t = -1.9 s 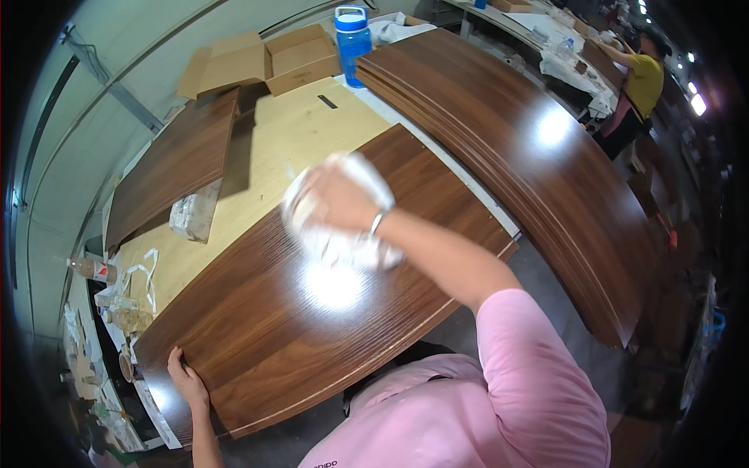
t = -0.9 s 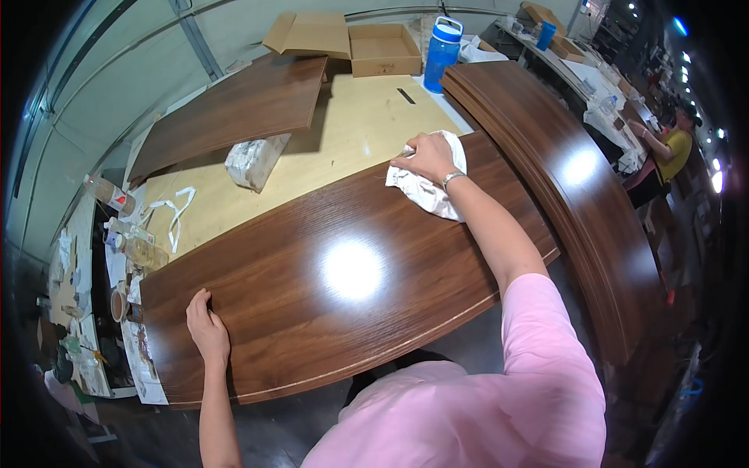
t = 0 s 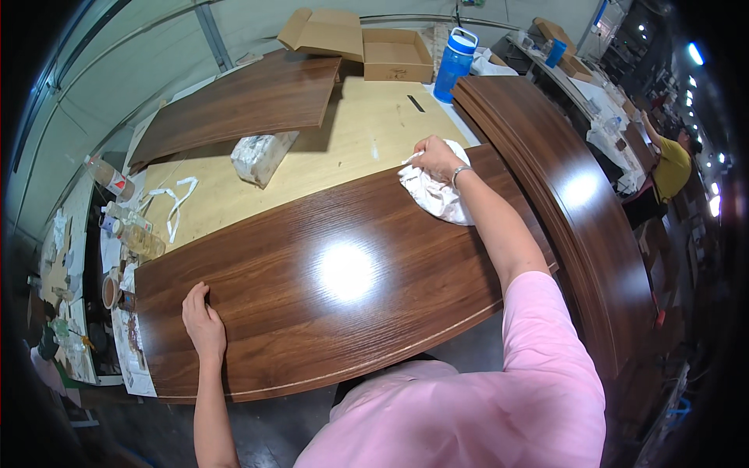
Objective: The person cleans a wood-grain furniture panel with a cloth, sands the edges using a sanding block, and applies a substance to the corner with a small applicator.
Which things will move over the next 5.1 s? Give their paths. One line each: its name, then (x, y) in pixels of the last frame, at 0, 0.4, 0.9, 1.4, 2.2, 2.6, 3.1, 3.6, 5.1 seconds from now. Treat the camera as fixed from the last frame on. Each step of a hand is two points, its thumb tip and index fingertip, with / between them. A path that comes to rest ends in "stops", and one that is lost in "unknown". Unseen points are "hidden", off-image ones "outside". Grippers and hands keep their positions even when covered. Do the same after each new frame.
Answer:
white stained cloth: (438, 187) (443, 188) (446, 194) (440, 192) (438, 190) (439, 190) (327, 334) (404, 267) (509, 266)
left hand: (205, 307)/(205, 290) (206, 308)/(205, 290) (206, 307)/(205, 290) (205, 306)/(205, 289) (205, 307)/(205, 289) (205, 307)/(205, 290) (203, 305)/(203, 288) (202, 303)/(201, 284) (507, 292)/(521, 256)
right hand: (412, 167)/(417, 164) (425, 160)/(420, 157) (420, 165)/(424, 162) (416, 164)/(415, 166) (416, 165)/(416, 166) (417, 166)/(415, 169) (303, 344)/(277, 319) (360, 284)/(362, 242) (532, 237)/(528, 246)

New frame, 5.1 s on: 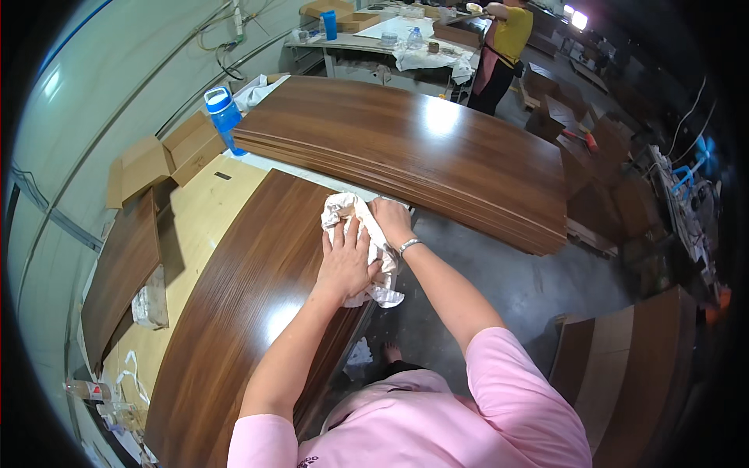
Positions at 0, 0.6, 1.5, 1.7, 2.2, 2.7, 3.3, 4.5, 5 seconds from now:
white stained cloth: (360, 246) (270, 424) hidden hidden hidden (348, 441) (357, 452) (391, 231) (370, 213)
wood-grain panel with a light stripe: (258, 316) (258, 316) (270, 309) (273, 308) (290, 314) (271, 380) (279, 397) (419, 155) (412, 148)
left hand: (378, 266)/(365, 228) (285, 435)/(260, 422) (287, 447)/(294, 440) (284, 447)/(294, 442) (295, 446)/(302, 439) (325, 442)/(329, 435) (335, 454)/(335, 448) (370, 206)/(384, 206) (359, 186)/(368, 191)
right hand: (369, 202)/(377, 210) (382, 195)/(388, 204) (270, 177)/(284, 170) (275, 176)/(283, 171) (313, 185)/(325, 184) (383, 176)/(387, 183) (419, 178)/(413, 182) (575, 176)/(571, 176) (559, 172)/(561, 181)

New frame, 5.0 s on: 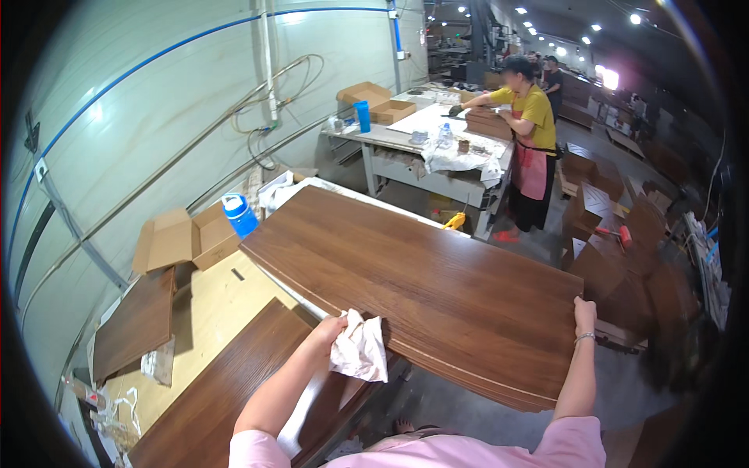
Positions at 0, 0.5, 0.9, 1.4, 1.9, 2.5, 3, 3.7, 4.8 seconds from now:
white stained cloth: (359, 346) (365, 337) (337, 353) (270, 382) (227, 430) outside outside (190, 466) (167, 410)
wood-grain panel with a light stripe: (410, 287) (406, 280) (248, 343) stops
left hand: (351, 320)/(360, 325) (351, 313)/(355, 323) (311, 333)/(315, 336) (297, 390)/(280, 367) (249, 429)/(228, 415) outside outside outside outside
right hand: (577, 299)/(580, 306) (576, 293)/(582, 301) (541, 259)/(548, 254) (284, 357)/(284, 342) (296, 380)/(287, 358) (318, 358)/(303, 345) (322, 347)/(306, 334) (316, 341)/(307, 327) (173, 405)/(179, 398)

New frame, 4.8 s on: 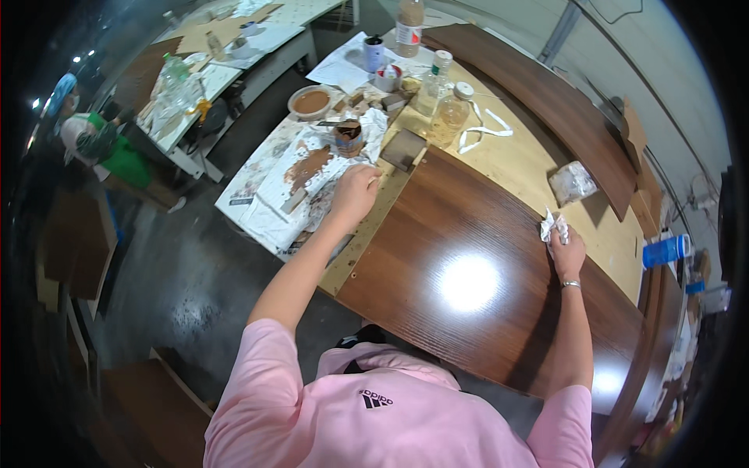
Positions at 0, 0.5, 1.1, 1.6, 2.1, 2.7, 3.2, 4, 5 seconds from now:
white stained cloth: (554, 229) (554, 234) (558, 236) (556, 235) (560, 232) (433, 294) (441, 289) (451, 280) (502, 279)
grey-brown sanding block: (403, 150) (403, 140) (407, 205) (425, 149) (315, 305) (477, 270) (433, 138) (532, 193) (576, 238)
left hand: (377, 181)/(376, 175) (397, 161)/(389, 142) (369, 232)/(396, 206) (405, 172)/(424, 142) (286, 334)/(312, 308) (452, 282)/(484, 250) (460, 318)/(480, 284) (486, 304)/(495, 277) (520, 289)/(525, 258)
right hand: (555, 230)/(561, 235) (556, 236)/(562, 241) (560, 239)/(566, 243) (557, 238)/(563, 242) (561, 236)/(568, 237) (471, 305)/(491, 242) (427, 147)/(440, 136) (533, 196)/(537, 181) (568, 244)/(569, 237)

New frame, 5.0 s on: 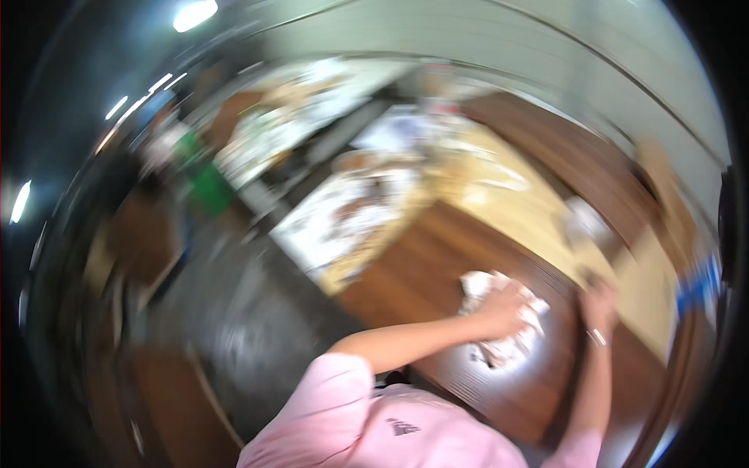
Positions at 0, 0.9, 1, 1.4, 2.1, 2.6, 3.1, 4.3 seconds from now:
white stained cloth: (503, 318) (528, 331) (528, 330) (530, 328) (532, 330) (531, 328) (526, 318) (513, 307)
grey-brown sanding block: (592, 281) (678, 362) (678, 357) (670, 351) (650, 436) outside outside (496, 416)
left hand: (522, 329)/(530, 300) (532, 340)/(551, 313) (532, 338)/(549, 312) (533, 336)/(549, 310) (534, 334)/(552, 310) (538, 324)/(554, 302) (535, 312)/(549, 290) (522, 313)/(542, 289)
right hand: (585, 288)/(590, 282) (674, 358)/(679, 364) (675, 358)/(677, 365) (667, 354)/(671, 355) (645, 435)/(651, 437) unknown

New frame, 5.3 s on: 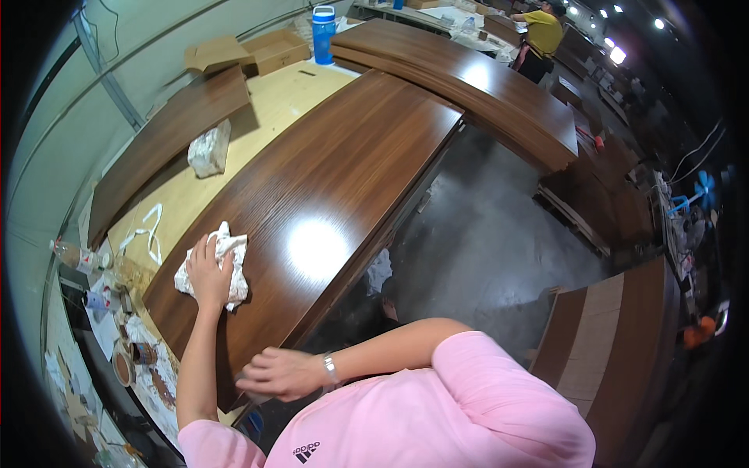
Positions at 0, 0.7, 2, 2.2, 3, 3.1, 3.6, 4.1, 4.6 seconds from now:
white stained cloth: (214, 268) (243, 241) (221, 258) stops
grey-brown sanding block: (252, 384) (318, 197) (161, 378) stops
small flat grey applicator: hidden hidden (181, 410) (181, 410) (177, 385) (180, 374) (155, 318) (156, 325) (212, 402)
left hand: (228, 256)/(211, 239) (336, 236)/(305, 199) (197, 384)/(182, 384) (210, 405)/(206, 405) (183, 388)/(171, 383) (188, 379)/(175, 371) (163, 322)/(153, 313) (164, 330)/(154, 321) (220, 412)/(207, 401)
right hand: (279, 394)/(245, 382) (325, 208)/(314, 184) (255, 267)/(240, 247) (254, 261)/(244, 247) (255, 262)/(245, 249) (255, 263)/(244, 249) (259, 266)/(247, 252) (258, 266)/(247, 252) (252, 263)/(241, 248)

